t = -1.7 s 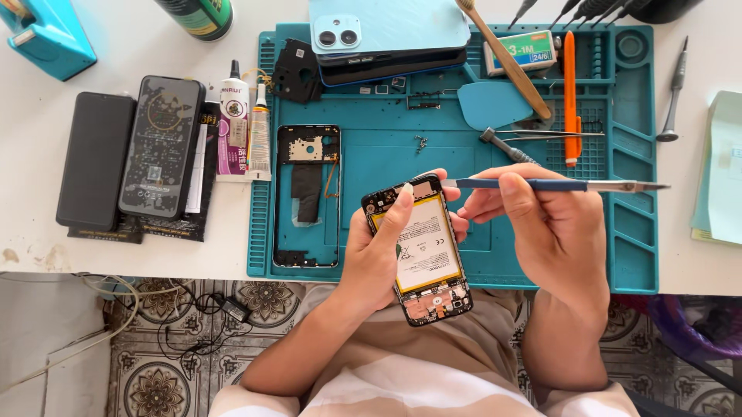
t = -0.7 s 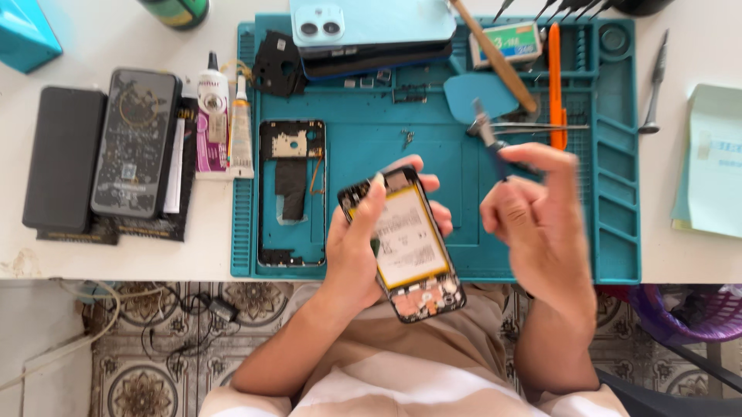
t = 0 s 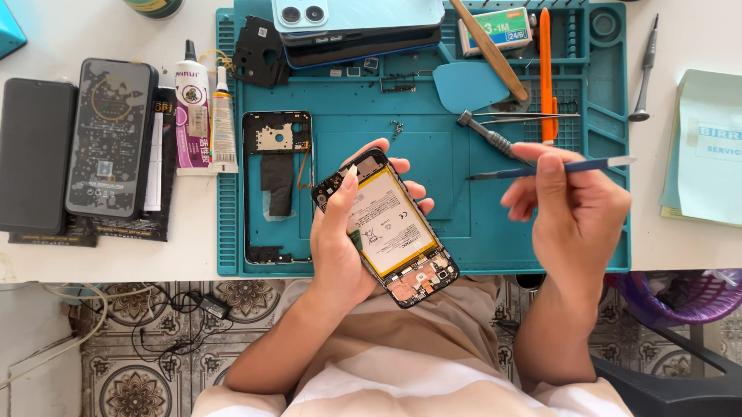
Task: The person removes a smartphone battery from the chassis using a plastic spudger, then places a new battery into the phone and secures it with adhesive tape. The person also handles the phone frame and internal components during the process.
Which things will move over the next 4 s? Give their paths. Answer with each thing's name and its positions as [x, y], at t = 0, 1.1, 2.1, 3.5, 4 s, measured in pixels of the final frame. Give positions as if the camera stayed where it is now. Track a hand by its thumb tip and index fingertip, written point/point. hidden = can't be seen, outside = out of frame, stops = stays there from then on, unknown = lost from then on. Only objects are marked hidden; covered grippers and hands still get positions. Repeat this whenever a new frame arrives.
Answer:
opened smartphone with exposed battery: [386, 227] [383, 227] [379, 227] [379, 234] [368, 228]
blue-handled spudger: [551, 169] [493, 209] [446, 254] [492, 241] [411, 287]
small black speaker module: [368, 166] [372, 172] [371, 171] [371, 189] [364, 179]
left hand: [348, 175]/[383, 144] [345, 178]/[388, 149] [344, 178]/[383, 150] [341, 195]/[386, 163] [331, 187]/[374, 154]
right hand: [546, 154]/[523, 151] [445, 190]/[446, 171] [412, 205]/[412, 189] [445, 208]/[440, 194] [397, 225]/[386, 200]

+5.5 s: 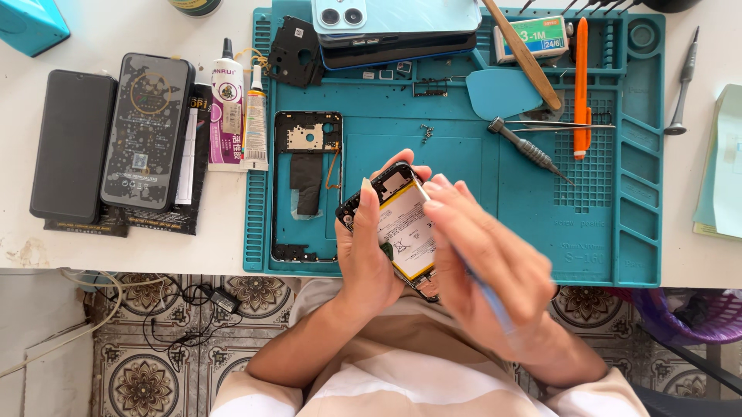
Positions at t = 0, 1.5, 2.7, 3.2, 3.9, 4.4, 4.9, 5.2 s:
opened smartphone with exposed battery: [401, 232] [406, 228] [393, 237] [423, 247] [425, 222] [453, 216] stops
blue-handled spudger: [475, 276] [541, 191] [500, 127] [486, 156] [453, 180] [498, 144] [505, 125] [541, 91]
small black speaker module: [394, 181] [413, 322] [471, 154] [467, 138] stops
left hand: [363, 189]/[404, 158] [357, 181]/[406, 153] [302, 226]/[350, 174] [359, 290]/[329, 183] [398, 260]/[383, 167] [437, 253]/[403, 160] [486, 281]/[453, 256] [480, 274]/[442, 272]
right hand: [442, 219]/[438, 199] [500, 201]/[492, 195] [486, 147]/[486, 144] [468, 198]/[463, 159] [452, 230]/[459, 182] [486, 163]/[494, 147] [495, 142]/[503, 127] [529, 100]/[549, 101]

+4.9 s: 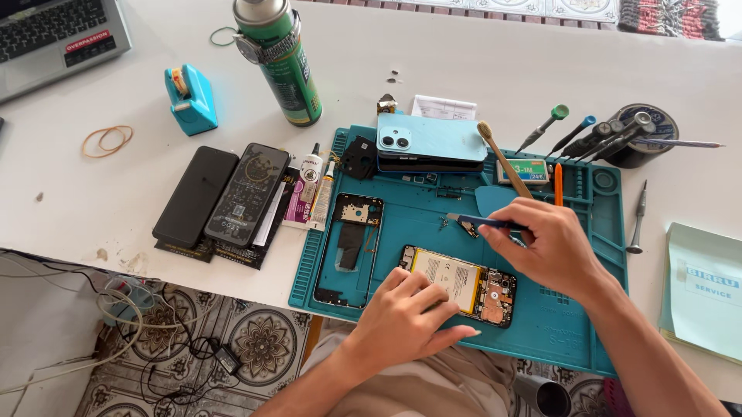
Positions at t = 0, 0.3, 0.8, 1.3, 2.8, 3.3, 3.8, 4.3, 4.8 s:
blue-handled spudger: [493, 222] [520, 203] [527, 192] [479, 244] [479, 264] [493, 255] [493, 257] [485, 262] [491, 250]
wooden toothbrush: [506, 164] [506, 164] [507, 167] [480, 252] [454, 280] [476, 266] [468, 268] [454, 276] [456, 261]
left hand: [472, 336]/[449, 313] [469, 331]/[439, 326] [459, 322]/[447, 317] [454, 327]/[439, 324] [455, 323]/[434, 328] [453, 324]/[435, 332] [430, 346]/[414, 352] [431, 342]/[413, 351] [434, 341]/[411, 351]
right hand: [485, 233]/[492, 224] [511, 208]/[527, 211] [523, 203]/[528, 193] [469, 254]/[511, 254] [460, 279]/[506, 282] [475, 271]/[524, 270] [474, 270]/[510, 274] [464, 274]/[509, 275] [467, 263]/[512, 269]

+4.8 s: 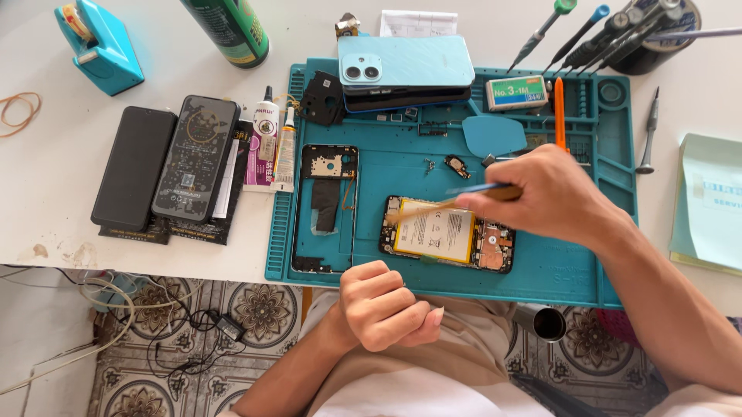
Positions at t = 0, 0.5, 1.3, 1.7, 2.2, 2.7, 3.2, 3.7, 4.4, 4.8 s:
blue-handled spudger: [489, 188] [556, 117] [471, 178] [476, 186] [405, 197] [413, 208] [404, 199] [401, 189] [392, 209] [445, 143]
wooden toothbrush: [450, 204] [506, 112] [479, 140] [486, 141] stops
left hand: [432, 297]/[409, 311] [440, 282]/[419, 296] [449, 258]/[433, 227] [446, 272]/[424, 276] [436, 292]/[399, 310] [441, 288]/[402, 306] [440, 289]/[403, 305] [440, 289]/[405, 303] [440, 289]/[407, 303] [444, 255]/[421, 222]
right hand: [462, 206]/[514, 206] [531, 120]/[551, 144] [477, 180]/[478, 165] [465, 198]/[470, 185] [395, 209]/[398, 199] [412, 221]/[415, 207] [393, 209]/[391, 195] [391, 208]/[396, 196] [396, 223]/[391, 208] [430, 151]/[431, 151]

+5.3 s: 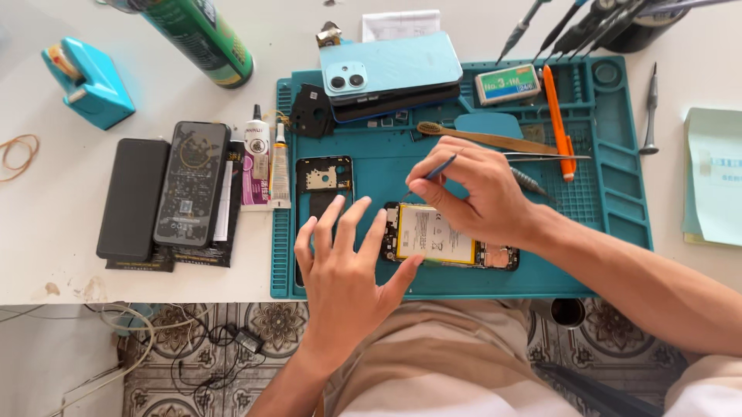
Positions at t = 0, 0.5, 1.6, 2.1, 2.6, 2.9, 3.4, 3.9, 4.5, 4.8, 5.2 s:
blue-handled spudger: [441, 168] [430, 183] [392, 197] [398, 225] [413, 258] [404, 263] [428, 241] [410, 232] [407, 239] [410, 254] [412, 264]
left hand: [415, 259]/[380, 218] [411, 249]/[381, 216] [403, 250]/[375, 218] [403, 247]/[381, 221] [412, 262]/[382, 217] [408, 260]/[384, 217] [408, 254]/[380, 220] [403, 256]/[377, 207] [407, 254]/[382, 211] [408, 260]/[385, 214] [409, 265]/[384, 211]
right hand: [413, 188]/[419, 184] [404, 203]/[409, 199] [398, 222]/[391, 185] [404, 231]/[390, 215] [418, 259]/[407, 235] [407, 261]/[401, 230] [430, 237]/[402, 214] [404, 244]/[394, 204] [400, 242]/[405, 221] [420, 255]/[393, 217] [416, 263]/[406, 235]

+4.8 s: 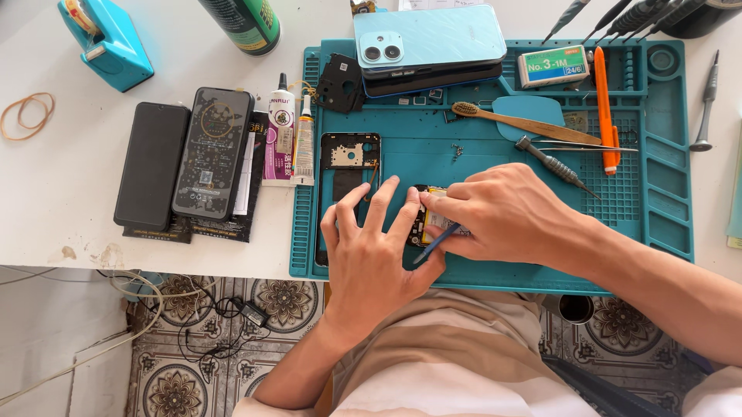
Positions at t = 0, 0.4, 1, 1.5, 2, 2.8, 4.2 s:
blue-handled spudger: [438, 241] [439, 252] [438, 253] [445, 255] [462, 235] [433, 242] [523, 91]
left hand: [437, 248]/[416, 198] [437, 253]/[415, 195] [443, 248]/[417, 199] [446, 247]/[416, 200] [442, 241]/[413, 216] [410, 247]/[415, 202] [466, 265]/[403, 205]
right hand: [448, 243]/[423, 202] [443, 251]/[435, 222] [451, 249]/[436, 225] [452, 256]/[432, 224] [465, 241]/[440, 207] [451, 239]/[427, 218] [532, 91]/[535, 79]

